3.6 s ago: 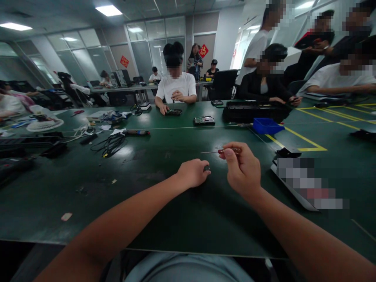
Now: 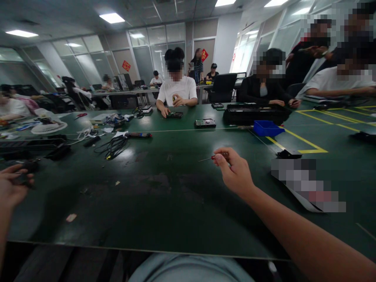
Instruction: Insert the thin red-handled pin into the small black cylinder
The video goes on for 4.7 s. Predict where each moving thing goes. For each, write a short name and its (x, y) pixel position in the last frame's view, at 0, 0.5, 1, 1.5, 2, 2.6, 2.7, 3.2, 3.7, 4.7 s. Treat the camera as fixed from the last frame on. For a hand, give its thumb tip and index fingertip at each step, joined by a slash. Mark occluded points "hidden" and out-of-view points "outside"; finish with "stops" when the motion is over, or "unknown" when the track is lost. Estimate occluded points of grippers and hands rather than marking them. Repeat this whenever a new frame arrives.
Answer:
thin red-handled pin (small screwdriver): (213, 157) (213, 158) (215, 162) (214, 160) (212, 161) (211, 163) (210, 164) (209, 165) (210, 164) (212, 159)
small black cylinder with silver rim: hidden (132, 154) (195, 170) (192, 169) (191, 168) stops
right hand: (217, 155)/(214, 154) (216, 155)/(213, 154) (212, 158)/(214, 165) (219, 155)/(214, 154) (216, 156)/(212, 156) (212, 157)/(214, 163) (211, 158)/(217, 167) (212, 159)/(209, 163) (210, 160)/(208, 157) (216, 151)/(213, 157)

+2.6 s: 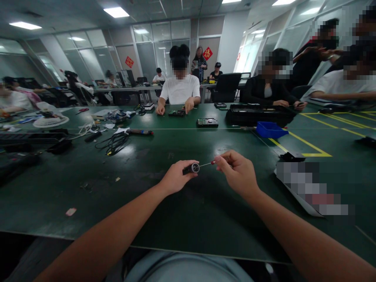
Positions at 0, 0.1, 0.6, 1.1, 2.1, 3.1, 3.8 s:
right hand: (215, 157)/(217, 163) (213, 158)/(220, 167) (215, 158)/(211, 162) (213, 160)/(211, 156) (219, 151)/(216, 157) (211, 161)/(212, 161) (212, 163)/(207, 158)

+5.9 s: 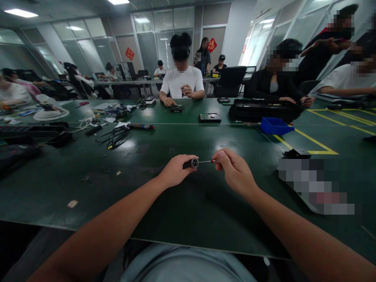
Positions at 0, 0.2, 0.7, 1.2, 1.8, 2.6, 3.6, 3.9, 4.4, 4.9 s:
thin red-handled pin (small screwdriver): (213, 161) (214, 158) (217, 155) (216, 155) (213, 159) (213, 162) (215, 154) (217, 154) (215, 156) (215, 157)
right hand: (217, 153)/(212, 161) (216, 153)/(216, 154) (223, 144)/(220, 151) (222, 148)/(218, 151) (215, 156)/(213, 157) (220, 153)/(213, 160) (222, 147)/(219, 151) (224, 146)/(221, 150) (221, 152)/(217, 153) (220, 153)/(217, 153)

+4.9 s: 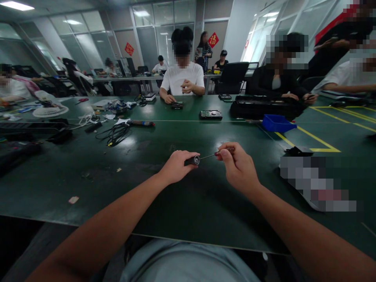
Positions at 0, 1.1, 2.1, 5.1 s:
small black cylinder with silver rim: (194, 161) (189, 153) (194, 162) hidden
left hand: (196, 166)/(200, 155) (192, 159)/(194, 149) (197, 166)/(196, 163) unknown
right hand: (221, 150)/(219, 150) (217, 151)/(214, 152) (216, 152)/(214, 153) (213, 155)/(210, 156)

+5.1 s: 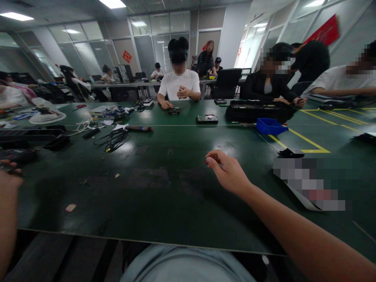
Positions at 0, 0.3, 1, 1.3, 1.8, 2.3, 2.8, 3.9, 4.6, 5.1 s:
small black cylinder with silver rim: hidden (73, 142) (188, 158) (193, 167) (188, 163) stops
right hand: (209, 159)/(206, 160) (208, 158)/(205, 160) (209, 159)/(208, 161) (210, 158)/(210, 163) (214, 155)/(211, 153) (215, 155)/(212, 153) (214, 152)/(213, 154) (211, 157)/(207, 159) (211, 163)/(208, 158) (212, 154)/(210, 157)

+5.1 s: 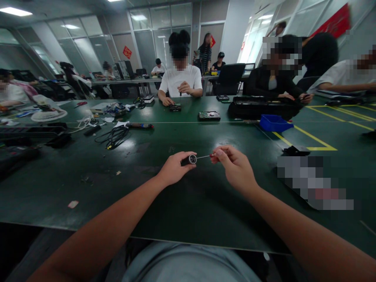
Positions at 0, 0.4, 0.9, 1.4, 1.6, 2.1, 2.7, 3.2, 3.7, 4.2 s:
right hand: (215, 151)/(212, 154) (223, 141)/(220, 150) (220, 146)/(216, 151) (216, 154)/(212, 155) (217, 152)/(212, 153) (217, 153)/(214, 149) (225, 143)/(221, 148) (217, 150)/(214, 153) stops

